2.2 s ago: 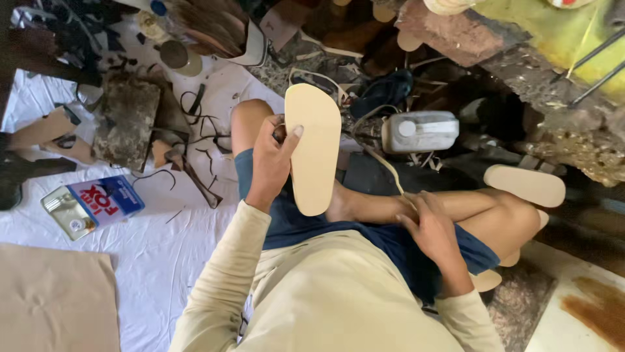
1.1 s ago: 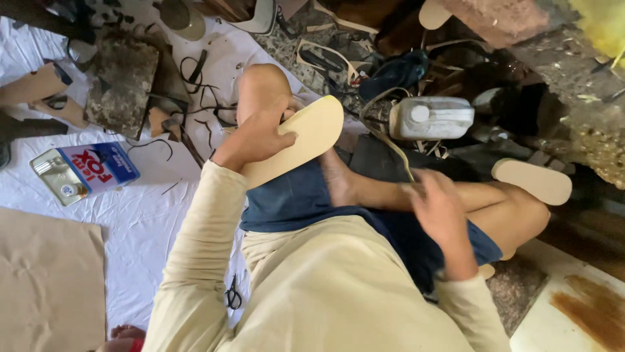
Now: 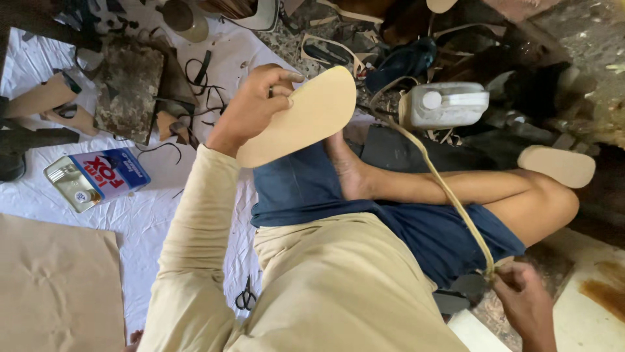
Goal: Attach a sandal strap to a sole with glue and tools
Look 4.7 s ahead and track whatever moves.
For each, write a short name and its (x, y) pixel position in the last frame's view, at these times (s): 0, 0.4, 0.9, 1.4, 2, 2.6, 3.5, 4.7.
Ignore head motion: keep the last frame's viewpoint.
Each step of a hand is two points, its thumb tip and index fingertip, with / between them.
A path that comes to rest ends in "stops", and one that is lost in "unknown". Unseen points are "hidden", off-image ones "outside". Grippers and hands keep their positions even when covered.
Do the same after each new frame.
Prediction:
beige sandal sole: (298, 117) (294, 125) (284, 143) (242, 139) (309, 151) (256, 133) (254, 114) (266, 143)
long beige braided strap: (453, 198) (476, 194) (452, 207) (452, 207) (440, 229) (421, 184) (284, 81) (406, 143)
left hand: (288, 101)/(303, 85) (282, 109)/(293, 96) (282, 124)/(305, 118) (303, 147)/(315, 126) (330, 138)/(328, 110) (331, 143)/(333, 123) (331, 143)/(327, 133) (274, 129)/(275, 120)
right hand: (493, 278)/(498, 277) (498, 238)/(486, 221) (503, 208)/(500, 191) (325, 161)/(323, 151) (439, 289)/(440, 289) (411, 209)/(410, 196) (281, 104)/(290, 97) (415, 142)/(409, 125)

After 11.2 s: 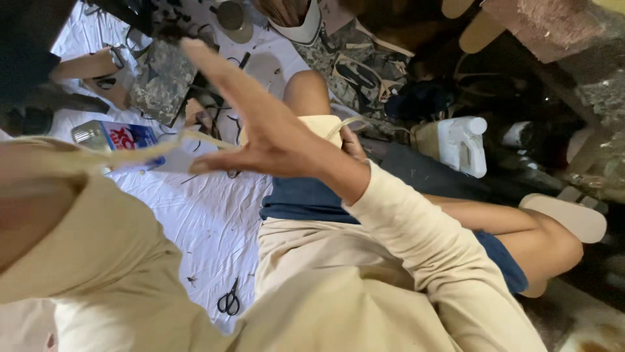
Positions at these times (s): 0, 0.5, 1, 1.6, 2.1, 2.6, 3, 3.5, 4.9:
beige sandal sole: (317, 129) (317, 129) (317, 129) (317, 129) (300, 136) (275, 128) (300, 121) (311, 88) (328, 105)
long beige braided strap: hidden (389, 148) (446, 171) (374, 144) (456, 178) (406, 146) (364, 119) (566, 160) (369, 100)
white plastic jug wound with strap: (452, 146) (452, 146) (452, 146) (452, 146) (452, 146) (471, 136) (481, 131) stops
right hand: (197, 174)/(189, 57) (489, 244)/(451, 235) (540, 219)/(536, 237) (378, 152)/(376, 159) (484, 176)/(485, 175) unknown

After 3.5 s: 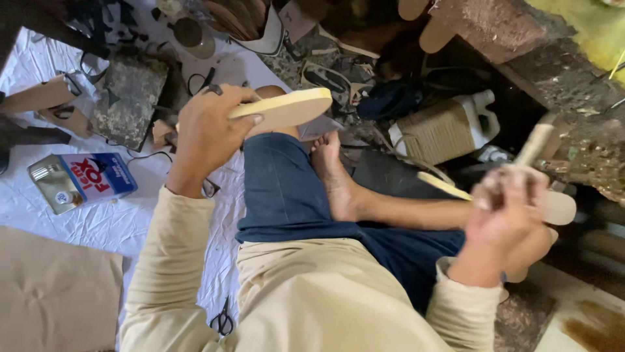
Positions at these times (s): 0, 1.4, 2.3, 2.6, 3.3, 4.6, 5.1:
beige sandal sole: (266, 110) (287, 125) (287, 135) (293, 136) (296, 143) (275, 168) (275, 168)
long beige braided strap: (527, 156) (332, 112) (330, 140) (332, 140) (373, 143) (395, 112) (413, 117)
thin glue applicator stick: (618, 65) hidden hidden hidden hidden outside outside
left hand: (257, 119)/(255, 101) (305, 123)/(298, 109) (316, 141)/(303, 128) (318, 142)/(306, 129) (311, 148)/(303, 134) (394, 112)/(406, 110) (410, 123)/(416, 112)
right hand: (506, 175)/(510, 177) (344, 111)/(347, 117) (348, 140)/(349, 142) (343, 142)/(347, 142) (382, 142)/(373, 147) (615, 45)/outside outside

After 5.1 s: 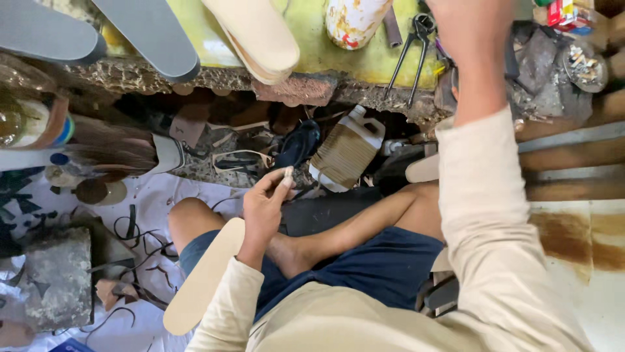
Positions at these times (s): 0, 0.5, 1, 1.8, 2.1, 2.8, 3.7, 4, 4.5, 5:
long beige braided strap: (288, 174) (283, 170) (297, 164) (291, 164) (287, 161) (302, 161) (310, 163) (309, 164) (307, 166) (307, 169)
thin glue applicator stick: (391, 27) (405, 1) (318, 158) hidden hidden hidden (331, 160) (328, 160) (328, 167) (324, 166)
left hand: (287, 180)/(289, 169) (283, 172)/(282, 165) (298, 168)/(297, 160) (292, 168)/(292, 162) (289, 165)/(286, 149) (304, 166)/(299, 160) (312, 167)/(306, 158) (311, 168)/(305, 160) (309, 168)/(304, 162) (309, 171)/(304, 165)
right hand: outside/(442, 3) outside/(430, 1) (334, 156)/(333, 151) (383, 89)/(383, 92) unknown

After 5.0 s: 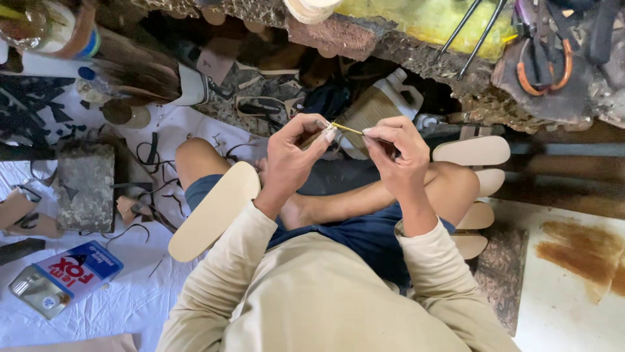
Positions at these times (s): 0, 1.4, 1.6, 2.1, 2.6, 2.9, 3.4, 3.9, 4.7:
beige sandal sole: (214, 211) (214, 211) (214, 211) (214, 211) (214, 211) (214, 211) (214, 211) (214, 211) (224, 201)
long beige braided strap: (330, 129) (322, 141) (320, 151) (310, 164) (322, 147) (324, 135) (324, 122) (300, 123) (282, 131)
thin glue applicator stick: (350, 130) (340, 147) (338, 155) (325, 170) (341, 150) (345, 141) (448, 55) (427, 19) hidden
left hand: (332, 132)/(328, 124) (324, 143)/(320, 136) (322, 156)/(319, 148) (312, 166)/(309, 158) (325, 151)/(322, 144) (327, 139)/(323, 132) (324, 130)/(317, 111) (305, 126)/(301, 123) (208, 219)/(198, 209)
right hand: (367, 134)/(367, 133) (353, 154)/(353, 152) (354, 160)/(353, 158) (340, 175)/(339, 173) (356, 157)/(355, 153) (358, 152)/(358, 147) (444, 79)/(449, 70) (397, 79)/(390, 71) (296, 136)/(293, 132)

